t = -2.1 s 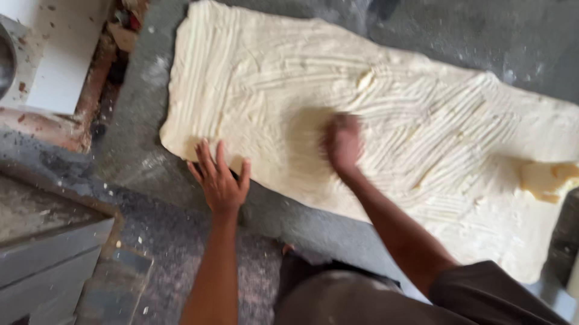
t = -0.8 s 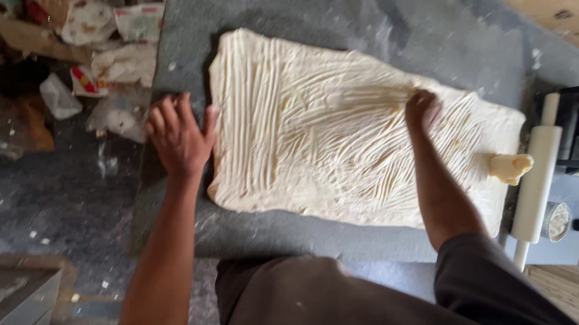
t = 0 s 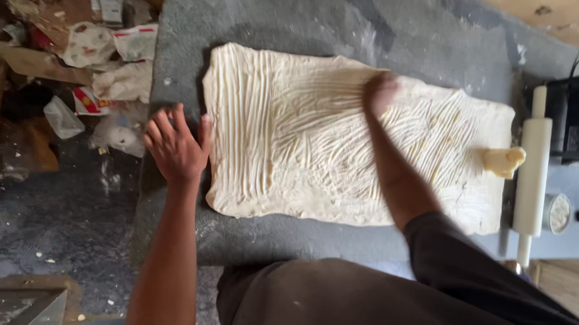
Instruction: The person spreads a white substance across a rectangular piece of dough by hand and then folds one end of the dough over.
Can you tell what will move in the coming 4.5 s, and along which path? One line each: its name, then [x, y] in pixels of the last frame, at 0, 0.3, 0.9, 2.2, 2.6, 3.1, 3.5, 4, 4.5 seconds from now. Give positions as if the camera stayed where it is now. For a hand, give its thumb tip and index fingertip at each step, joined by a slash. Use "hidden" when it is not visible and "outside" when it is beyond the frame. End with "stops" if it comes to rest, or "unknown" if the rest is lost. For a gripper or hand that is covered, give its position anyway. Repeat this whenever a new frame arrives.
left hand: [208, 122]/[181, 114] [205, 113]/[183, 105] [188, 123]/[163, 113] [189, 107]/[175, 102] [190, 110]/[172, 104] [196, 108]/[179, 103] [195, 105]/[178, 103] [351, 187]/[341, 175] [343, 184]/[329, 172]
right hand: [360, 84]/[361, 83] [242, 131]/[243, 128] [368, 143]/[368, 148] [267, 180]/[258, 181] [301, 195]/[300, 191] [289, 190]/[284, 184] [409, 215]/[398, 207] [489, 68]/[486, 67] [428, 90]/[427, 92]

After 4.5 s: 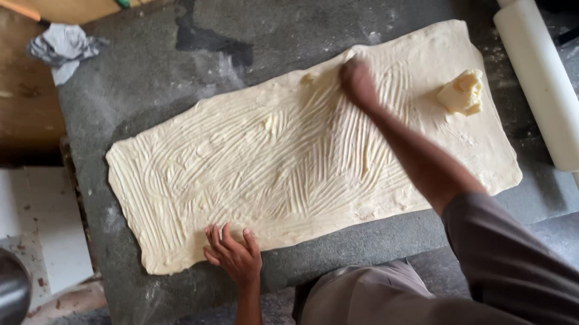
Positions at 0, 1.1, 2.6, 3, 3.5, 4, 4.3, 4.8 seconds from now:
left hand: [246, 229]/[226, 225] [245, 226]/[222, 220] [238, 227]/[216, 221] [239, 222]/[219, 215] [240, 224]/[219, 217] [240, 223]/[222, 217] [240, 225]/[217, 220] [237, 227]/[208, 220]
right hand: [343, 70]/[346, 71] [335, 67]/[335, 66] unknown

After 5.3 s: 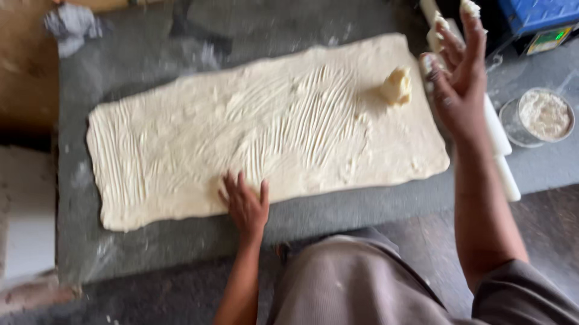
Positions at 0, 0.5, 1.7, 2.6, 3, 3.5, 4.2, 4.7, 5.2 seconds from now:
pale yellow lump of butter: [396, 87] [396, 87] [400, 72] [417, 103] [366, 133] [358, 85] [319, 85] [318, 118] [313, 100]
right hand: [428, 63]/[466, 25] [361, 109]/[357, 103] [380, 90]/[400, 64] [443, 111]/[408, 84] [382, 138]/[364, 101] [364, 53]/[349, 62] [329, 75]/[321, 74] [314, 107]/[312, 109] unknown

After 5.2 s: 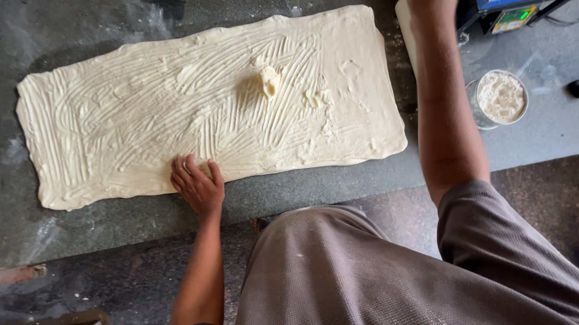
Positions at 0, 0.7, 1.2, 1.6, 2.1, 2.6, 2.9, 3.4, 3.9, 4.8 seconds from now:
left hand: [210, 160]/[191, 156] [222, 160]/[204, 157] [218, 159]/[200, 154] [220, 157]/[203, 150] [223, 154]/[205, 148] [221, 156]/[203, 150] [223, 159]/[206, 152] [220, 155]/[204, 148] [218, 156]/[201, 150] [215, 155]/[201, 150]

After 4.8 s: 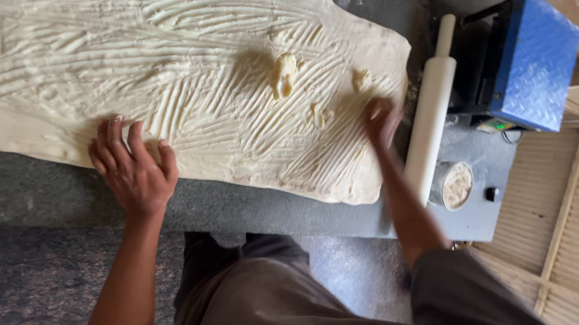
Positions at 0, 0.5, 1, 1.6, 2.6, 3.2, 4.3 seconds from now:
right hand: [368, 103]/[369, 102] [292, 158]/[300, 150] [321, 117]/[324, 110] [344, 47]/[358, 33] [257, 163]/[264, 164] [322, 63]/[328, 57] [356, 42]/[355, 44]

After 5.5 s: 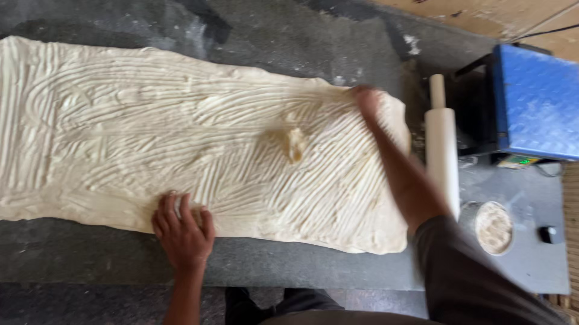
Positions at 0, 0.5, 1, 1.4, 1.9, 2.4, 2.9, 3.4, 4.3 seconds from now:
left hand: [201, 207]/[186, 193] [203, 201]/[187, 188] [213, 211]/[197, 198] [203, 210]/[186, 197] [200, 209]/[182, 198] [200, 213]/[182, 200] [194, 215]/[176, 201] [199, 217]/[183, 207] [195, 218]/[183, 207]
right hand: [327, 106]/[325, 106] [293, 103]/[294, 114] [280, 115]/[283, 118] [385, 104]/[383, 107] [366, 244]/[366, 236] unknown

